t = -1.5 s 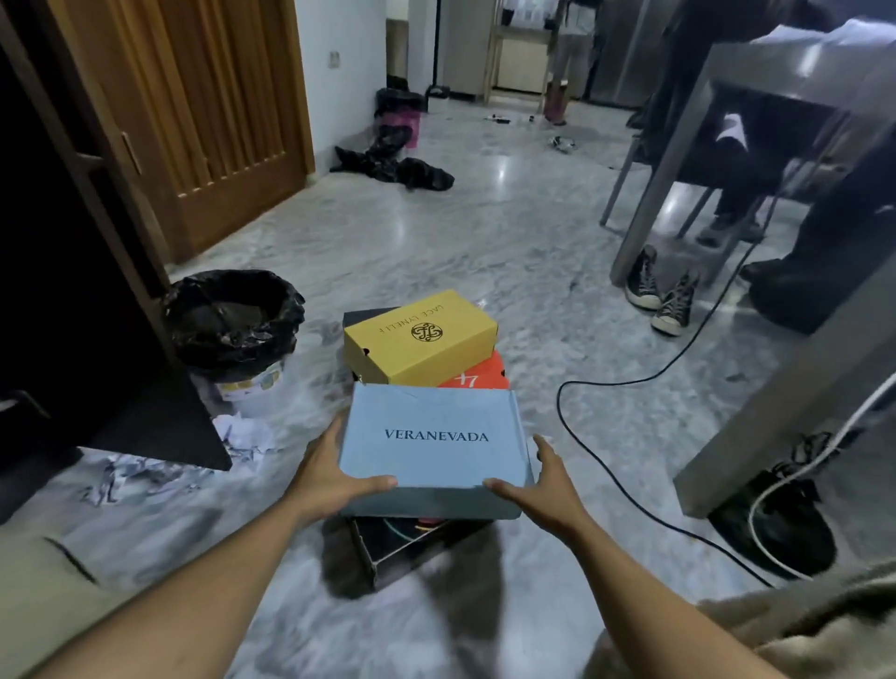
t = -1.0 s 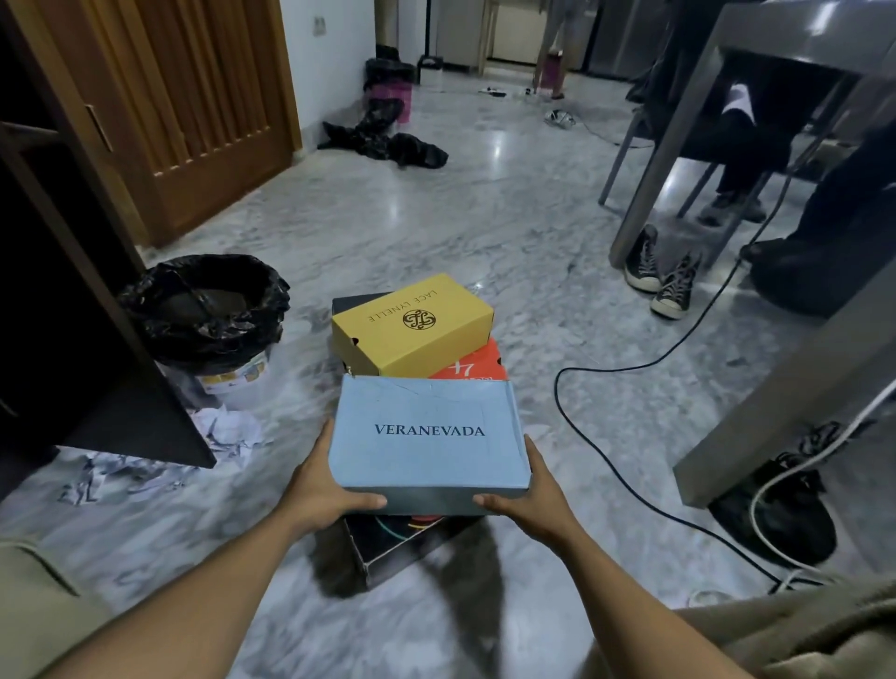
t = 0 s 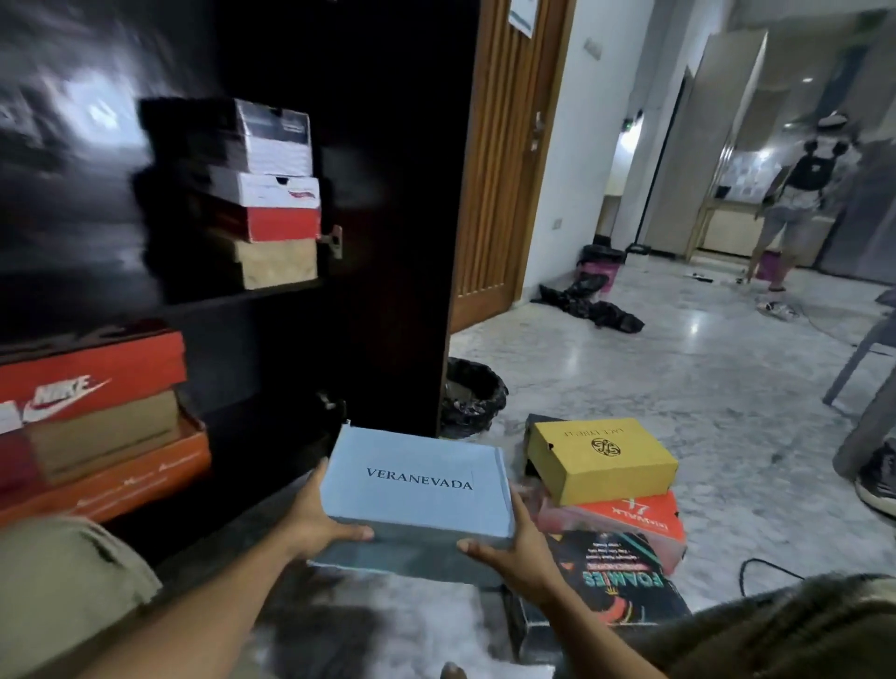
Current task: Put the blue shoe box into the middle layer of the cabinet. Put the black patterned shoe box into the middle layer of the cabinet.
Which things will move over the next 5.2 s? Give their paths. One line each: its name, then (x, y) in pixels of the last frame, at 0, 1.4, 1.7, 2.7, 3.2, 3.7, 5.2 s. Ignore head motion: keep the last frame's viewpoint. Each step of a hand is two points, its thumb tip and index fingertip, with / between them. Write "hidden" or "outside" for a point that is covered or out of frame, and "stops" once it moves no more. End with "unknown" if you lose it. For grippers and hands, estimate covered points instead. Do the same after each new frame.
light blue Veranevada shoe box: (416, 500) (34, 257) (19, 251) outside outside stops
black patterned Foamies shoe box: (605, 588) (605, 588) (605, 588) (605, 588) (605, 588) (605, 588) (580, 571)
left hand: (376, 541)/(351, 467) outside outside outside (126, 336)/(48, 285) (399, 440)/(364, 390) (536, 627)/(502, 555)
right hand: (458, 549)/(492, 490) (151, 274)/(175, 235) (139, 274)/(154, 228) (97, 281)/(104, 218) (205, 328)/(211, 285) (453, 464)/(478, 427) (608, 666)/(656, 627)

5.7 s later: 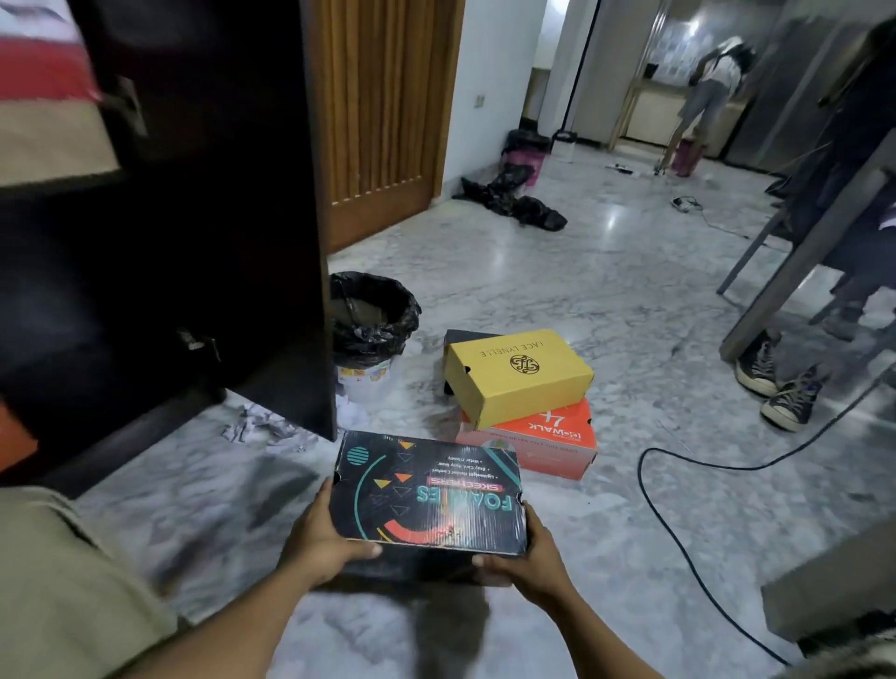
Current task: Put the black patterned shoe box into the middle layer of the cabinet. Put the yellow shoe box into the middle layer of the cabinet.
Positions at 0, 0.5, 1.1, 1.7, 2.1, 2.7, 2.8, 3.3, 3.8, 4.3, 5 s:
black patterned Foamies shoe box: (428, 503) (159, 485) outside outside outside outside outside outside outside hidden hidden
left hand: (380, 560)/(346, 481) (101, 554)/(17, 478) outside unknown
right hand: (475, 567)/(503, 510) (264, 521)/(300, 449) outside outside outside outside outside outside (129, 318)/(178, 254) (445, 405)/(476, 368) (551, 396)/(573, 391)

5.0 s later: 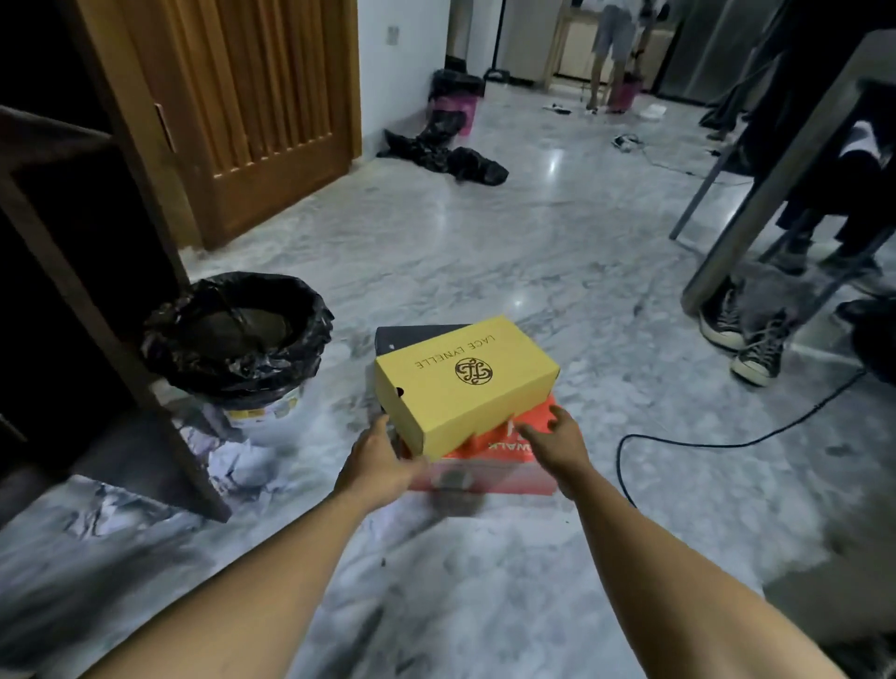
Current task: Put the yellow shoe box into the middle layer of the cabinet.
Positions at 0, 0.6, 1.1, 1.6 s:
yellow shoe box: (466, 382) (469, 381) (466, 430) (386, 557)
left hand: (425, 456)/(392, 413) (455, 456)/(401, 391) (432, 471)/(358, 410) (327, 614)/(263, 499)
right hand: (513, 422)/(540, 406) (529, 369)/(564, 356) (506, 455)/(560, 414) (441, 609)/(489, 532)

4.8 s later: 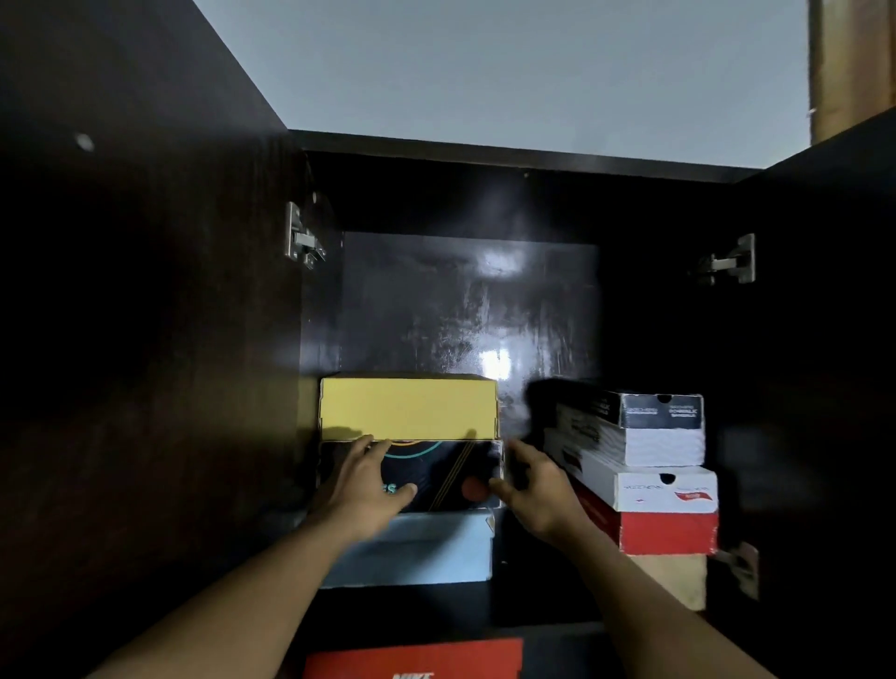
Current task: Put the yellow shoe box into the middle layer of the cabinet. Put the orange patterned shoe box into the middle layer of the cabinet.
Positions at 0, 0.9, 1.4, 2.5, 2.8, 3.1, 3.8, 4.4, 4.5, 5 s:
orange patterned GoWalk shoe box: hidden hidden hidden hidden hidden hidden outside outside (508, 647) (441, 338)
left hand: (415, 482)/(385, 435) outside unknown
right hand: (491, 485)/(501, 443) outside unknown

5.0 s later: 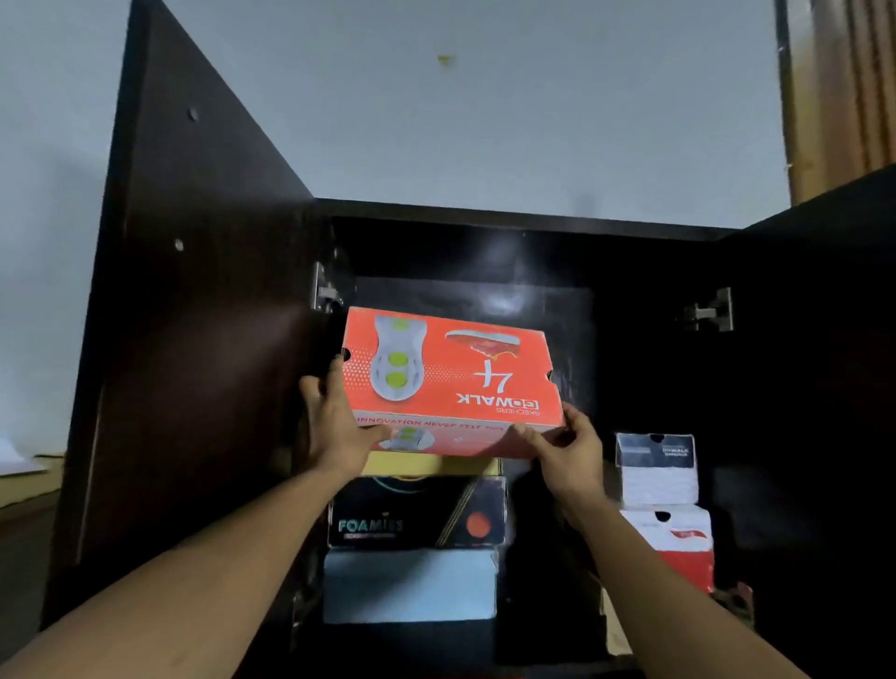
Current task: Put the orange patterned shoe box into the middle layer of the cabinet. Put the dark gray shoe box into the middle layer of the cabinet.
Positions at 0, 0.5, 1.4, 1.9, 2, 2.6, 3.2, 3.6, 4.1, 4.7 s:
orange patterned GoWalk shoe box: (448, 382) (430, 386) stops
left hand: (393, 432)/(345, 355) (389, 413)/(362, 370) (397, 433)/(367, 390) (493, 510)/(458, 457) (561, 570)/(518, 505) outside unknown
right hand: (513, 422)/(554, 406) (487, 408)/(506, 383) (468, 441)/(492, 400) (572, 527)/(596, 466) (627, 600)/(656, 529) unknown

